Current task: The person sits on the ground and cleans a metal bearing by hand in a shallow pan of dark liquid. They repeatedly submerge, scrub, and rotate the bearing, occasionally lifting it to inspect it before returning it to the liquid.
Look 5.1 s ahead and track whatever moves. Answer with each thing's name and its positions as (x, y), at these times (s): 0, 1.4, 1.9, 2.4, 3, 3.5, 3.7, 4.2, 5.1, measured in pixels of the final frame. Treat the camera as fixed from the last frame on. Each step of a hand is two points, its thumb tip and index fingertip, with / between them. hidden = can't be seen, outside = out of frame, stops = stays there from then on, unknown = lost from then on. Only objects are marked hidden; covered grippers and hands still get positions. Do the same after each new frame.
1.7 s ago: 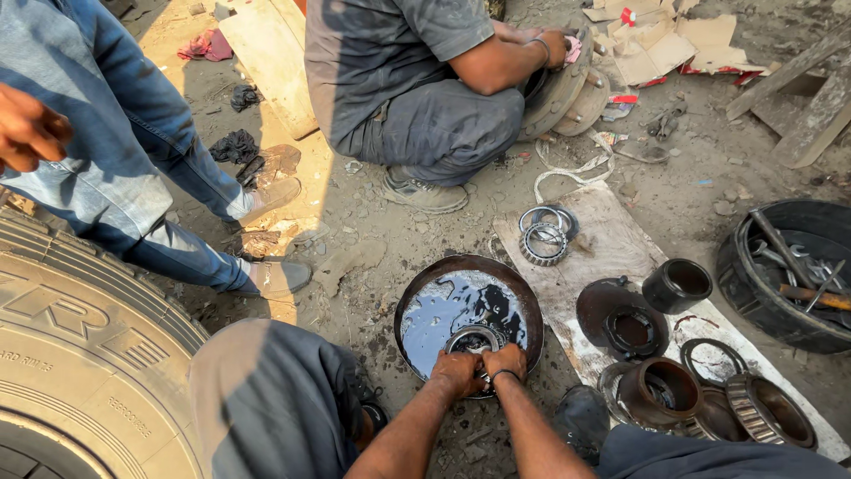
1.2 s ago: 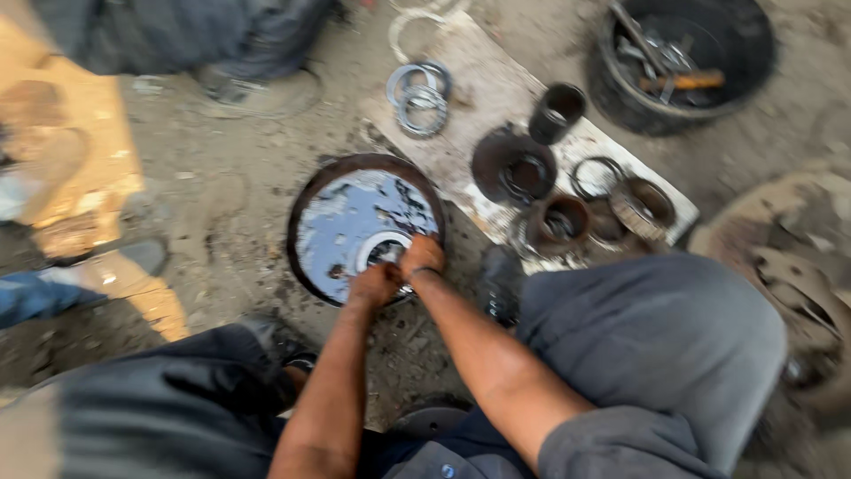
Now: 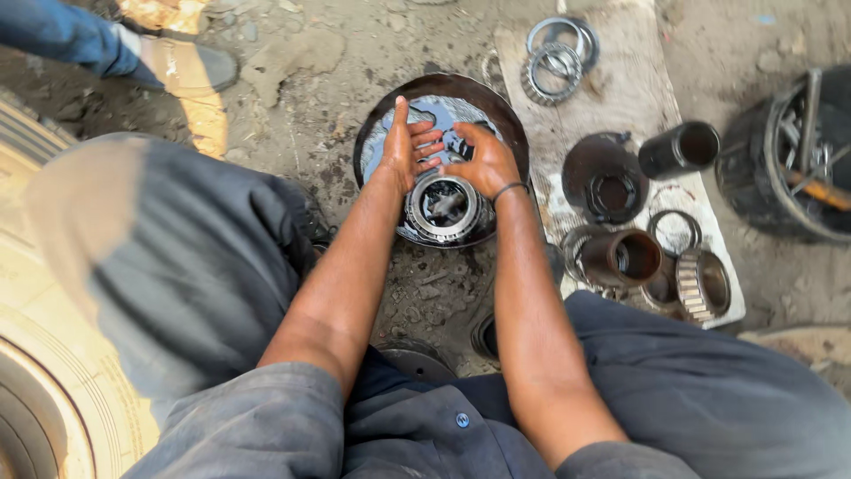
left hand: (402, 101)/(432, 126) (540, 124)/(488, 132) unknown
right hand: (445, 174)/(458, 129) (478, 99)/(470, 108) (434, 165)/(444, 146) (462, 122)/(465, 119) (446, 141)/(447, 148) (422, 144)/(425, 151) (425, 157)/(426, 159) (421, 167)/(423, 167) (377, 162)/(386, 163)

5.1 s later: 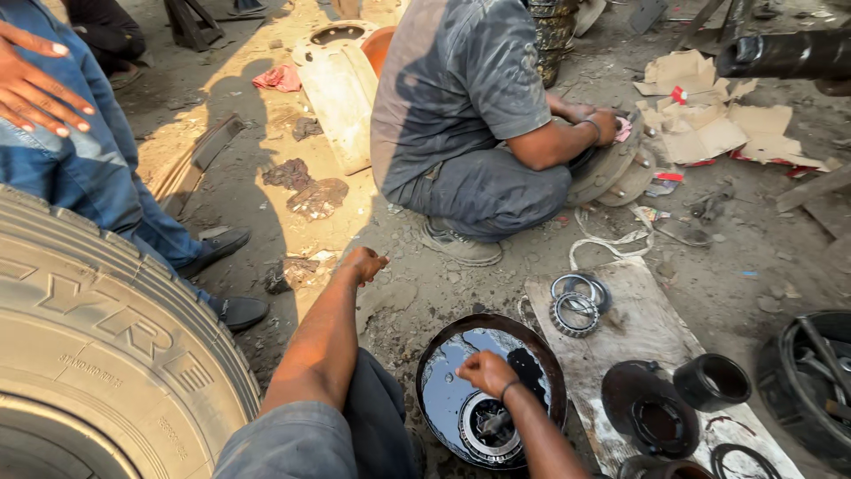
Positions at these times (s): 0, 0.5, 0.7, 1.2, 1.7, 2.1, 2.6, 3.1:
left hand: (388, 261)/(378, 272) (393, 253)/(387, 265) (391, 251)/(385, 263) (372, 240)/(369, 253) (387, 263)/(381, 272) stops
right hand: (458, 374)/(465, 376) (480, 314)/(485, 305) (490, 341)/(492, 321) (501, 345)/(503, 322) (501, 343)/(504, 319) (501, 343)/(504, 321) (506, 342)/(510, 321) unknown

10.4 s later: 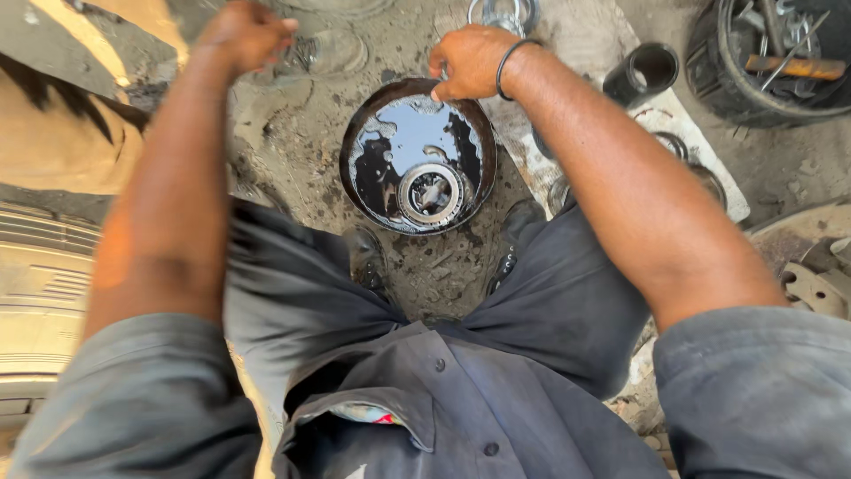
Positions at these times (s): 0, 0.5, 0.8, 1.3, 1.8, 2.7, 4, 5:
large steel tapered roller bearing: (429, 194) (444, 173) (438, 175) (394, 147) (356, 135) (351, 120) (346, 140) (321, 153)
small soaked gray rag: (431, 194) (431, 194) (431, 194) (431, 194) (422, 156) (442, 136) (443, 173) (445, 166)
left hand: (293, 33)/(281, 48) (463, 199)/(446, 195) (465, 216)/(447, 190) (405, 142)/(409, 151) (362, 128)/(383, 146) (390, 122)/(394, 144) (400, 142)/(404, 154) (371, 133)/(384, 148)
right hand: (438, 102)/(438, 73) (440, 87)/(442, 51) (444, 80)/(445, 44) (466, 91)/(470, 60) (443, 166)/(438, 139) (421, 178)/(424, 137) (433, 211)/(422, 175) (441, 189)/(431, 170)

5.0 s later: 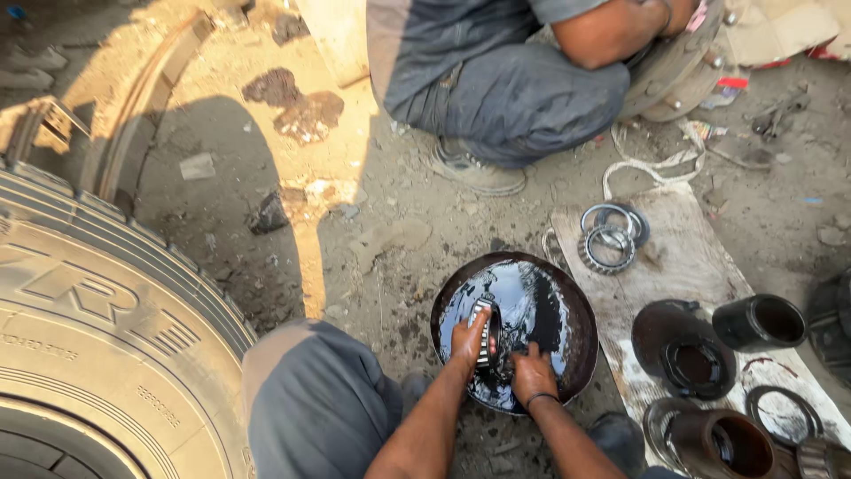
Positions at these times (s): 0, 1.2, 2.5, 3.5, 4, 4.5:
large steel tapered roller bearing: (485, 334) (491, 335) (490, 326) (485, 333) (505, 330) (489, 336)
small soaked gray rag: (521, 355) (539, 342) (525, 332) (484, 304) (527, 297) (497, 300)
left hand: (488, 308)/(490, 323) (504, 313)/(502, 326) (498, 301)/(495, 315) (509, 320)/(509, 318) (498, 309)/(508, 332) (483, 298)/(496, 311)
right hand: (516, 379)/(511, 355) (529, 350)/(544, 326) (520, 301)/(516, 306) (471, 300)/(476, 298) (508, 283)/(518, 291) (482, 299)/(495, 287)

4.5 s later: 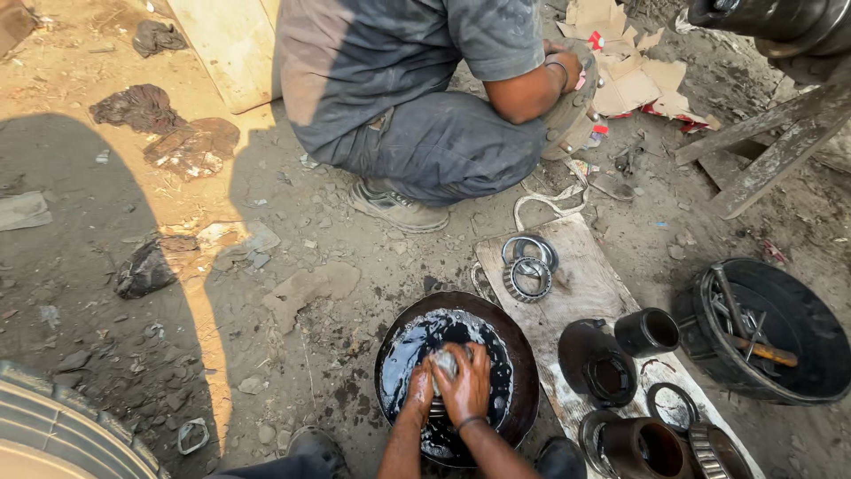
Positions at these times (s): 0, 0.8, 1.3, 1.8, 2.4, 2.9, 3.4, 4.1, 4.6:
large steel tapered roller bearing: (437, 397) (450, 389) (450, 388) (445, 397) (445, 398) hidden hidden hidden (465, 401)
small soaked gray rag: (447, 361) (443, 340) (442, 333) (441, 344) (445, 351) (432, 394) (434, 348) (437, 348) (469, 355)
left hand: (425, 354)/(440, 363) (436, 366)/(451, 381) (439, 365)/(450, 373) (432, 367)/(447, 379) (435, 367)/(448, 379) (439, 363)/(451, 373) (437, 357)/(449, 368) (442, 369)/(454, 379) (456, 379)/(465, 400)
right hand: (434, 367)/(445, 348) (434, 343)/(441, 329) (437, 340)/(446, 329) (431, 355)/(439, 342) (438, 359)/(443, 343) (432, 401)/(440, 369) (432, 357)/(438, 340) (437, 357)/(442, 338) (458, 363)/(469, 349)

